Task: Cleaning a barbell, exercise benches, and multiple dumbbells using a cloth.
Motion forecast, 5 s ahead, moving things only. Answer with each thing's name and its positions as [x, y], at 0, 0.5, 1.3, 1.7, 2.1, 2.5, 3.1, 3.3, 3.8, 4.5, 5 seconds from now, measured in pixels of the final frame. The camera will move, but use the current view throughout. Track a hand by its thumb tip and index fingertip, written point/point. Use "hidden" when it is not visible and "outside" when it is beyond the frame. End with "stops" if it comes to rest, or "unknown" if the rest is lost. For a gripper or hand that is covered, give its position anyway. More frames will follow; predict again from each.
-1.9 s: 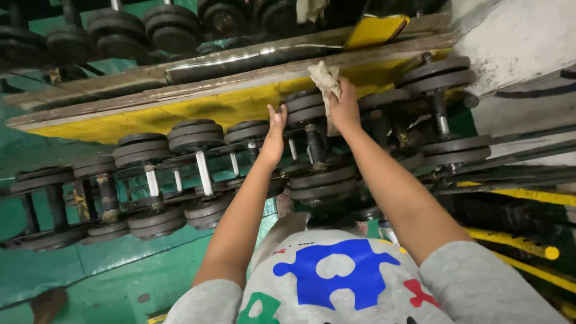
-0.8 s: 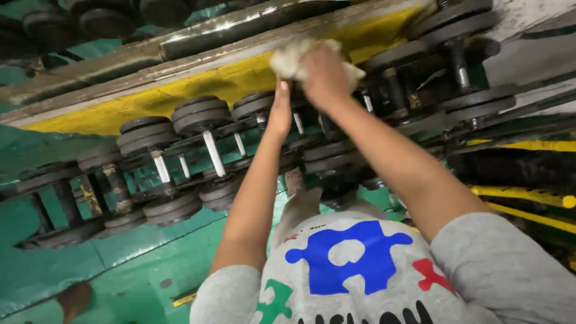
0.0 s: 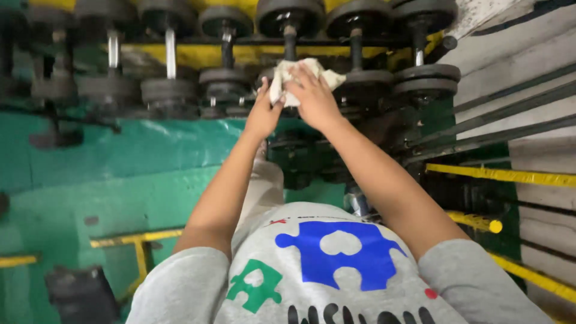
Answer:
off-white cleaning cloth: [299, 77] [289, 88] [270, 79] [193, 66] [190, 62] [230, 61] [209, 69] [231, 72] [220, 67] [213, 61] [224, 77]
left hand: [283, 98]/[277, 80] [251, 122]/[233, 102] [209, 101]/[210, 65] [209, 104]/[217, 77] [208, 104]/[210, 72] [208, 101]/[207, 66] [216, 107]/[207, 72] [215, 105]/[207, 65] [212, 114]/[203, 68] [211, 115]/[208, 71] [214, 113]/[214, 72]
right hand: [301, 100]/[285, 86] [304, 103]/[289, 89] [274, 97]/[273, 76] [204, 85]/[204, 63] [203, 74]/[204, 55] [230, 65]/[239, 57] [223, 80]/[222, 63] [228, 68]/[236, 56] [226, 73]/[233, 60] [219, 71]/[227, 58] [224, 94]/[234, 80]

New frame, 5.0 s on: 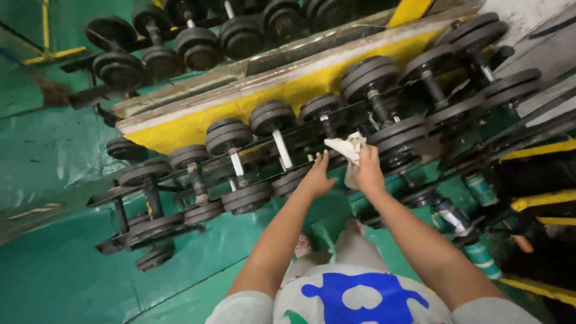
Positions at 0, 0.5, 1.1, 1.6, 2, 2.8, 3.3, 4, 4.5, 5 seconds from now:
off-white cleaning cloth: [349, 150] [350, 148] [321, 80] [312, 98] [317, 96] [333, 141] [341, 135] [340, 136] [283, 181] [288, 186]
left hand: [336, 183]/[323, 149] [334, 178]/[323, 149] [336, 141]/[307, 125] [327, 129]/[301, 107] [327, 130]/[303, 105] [343, 173]/[331, 144] [319, 181]/[327, 149] [317, 187]/[313, 152] [291, 202]/[276, 176] [283, 197]/[273, 173]
right hand: [353, 163]/[360, 149] [358, 159]/[357, 143] [329, 92]/[329, 77] [309, 91]/[309, 86] [320, 95]/[318, 85] [345, 145]/[343, 135] [348, 144]/[350, 133] [347, 149]/[349, 137] [293, 193]/[281, 179] [297, 192]/[291, 185]

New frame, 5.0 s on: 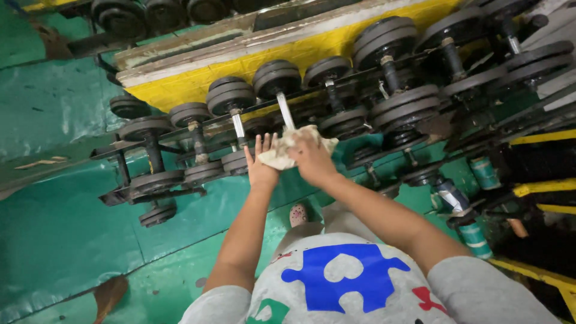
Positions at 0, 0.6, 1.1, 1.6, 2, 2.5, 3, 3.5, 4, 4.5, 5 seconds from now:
off-white cleaning cloth: [290, 149] [311, 151] [318, 154] [334, 145] [328, 145] [321, 144] [309, 125] [296, 135] [274, 134] [311, 122] [275, 52]
left hand: [285, 161]/[275, 135] [278, 151]/[273, 132] [302, 145]/[308, 134] [311, 145]/[305, 130] [325, 150]/[321, 134] [306, 137]/[307, 130] [277, 145]/[272, 139] [283, 154]/[271, 142] [280, 151]/[281, 149] [300, 142]/[282, 132] [290, 100]/[262, 91]
right hand: [298, 156]/[292, 148] [327, 163]/[317, 149] [318, 168]/[325, 136] [329, 165]/[344, 129] [327, 166]/[341, 130] [319, 175]/[324, 134] [305, 148]/[305, 115] [304, 157]/[299, 134] [291, 159]/[273, 140] [317, 140]/[314, 113] [285, 75]/[268, 47]

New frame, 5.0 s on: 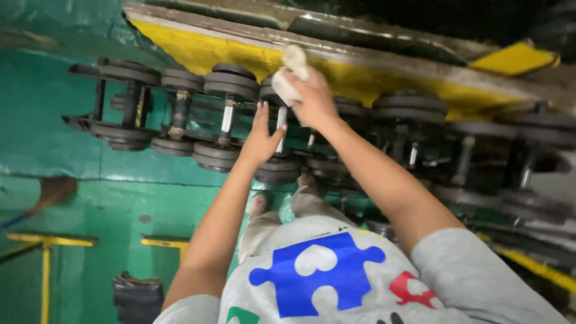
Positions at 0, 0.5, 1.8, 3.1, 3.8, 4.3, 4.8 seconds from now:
off-white cleaning cloth: [291, 76] [307, 86] [279, 78] [209, 64] [241, 70] [238, 79] [217, 152]
left hand: [284, 128]/[262, 103] [298, 111]/[268, 81] [291, 124]/[269, 86] [221, 112]/[220, 84] [226, 112]/[234, 84] [224, 154]/[204, 134] [207, 149]/[194, 139]
right hand: [290, 103]/[285, 70] [298, 78]/[304, 64] [281, 96]/[275, 75] [201, 63]/[202, 53] [244, 92]/[239, 74] [252, 106]/[236, 92] [231, 172]/[219, 159]

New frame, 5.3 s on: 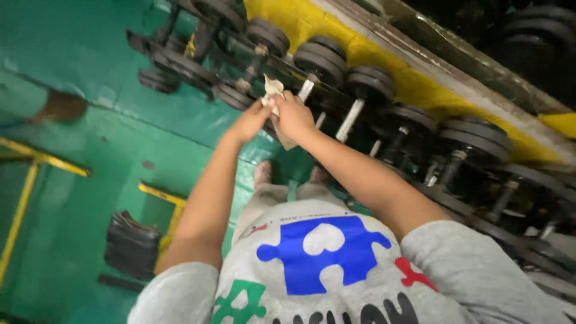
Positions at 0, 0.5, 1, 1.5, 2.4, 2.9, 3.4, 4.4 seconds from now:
off-white cleaning cloth: [275, 99] [290, 124] [269, 105] [295, 120] [269, 95] [252, 21] [253, 9] [217, 83]
left hand: [270, 102]/[272, 98] [283, 100]/[273, 93] [275, 98]/[267, 97] [301, 127]/[276, 108] [258, 91]/[261, 82] [251, 81]/[246, 41] [254, 75]/[242, 36] [221, 87]/[214, 67]
right hand: [272, 118]/[274, 103] [297, 153]/[290, 138] [266, 128]/[262, 109] [298, 147]/[292, 128] [266, 118]/[257, 81] [256, 35]/[255, 5] [251, 4]/outside [232, 108]/[219, 94]

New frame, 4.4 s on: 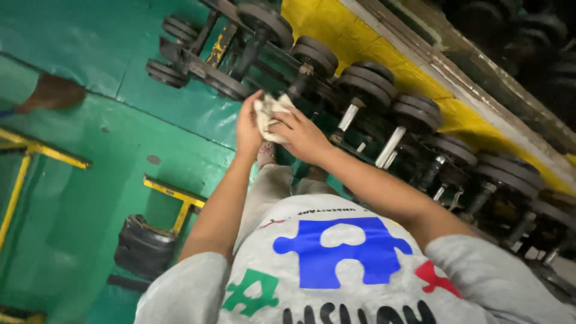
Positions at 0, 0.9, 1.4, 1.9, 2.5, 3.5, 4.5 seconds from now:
off-white cleaning cloth: [271, 115] [309, 149] [241, 88] [200, 69] [240, 74] [271, 9] [279, 2]
left hand: [269, 113]/[263, 93] [299, 155]/[295, 136] [217, 87]/[210, 69] [192, 61]/[191, 46] [230, 60]/[222, 37] [253, 51]/outside [258, 41]/outside
right hand: [284, 141]/[273, 128] [316, 168]/[300, 150] [249, 107]/[239, 83] [194, 66]/[192, 54] [245, 92]/[247, 67] [273, 5]/outside [279, 6]/outside

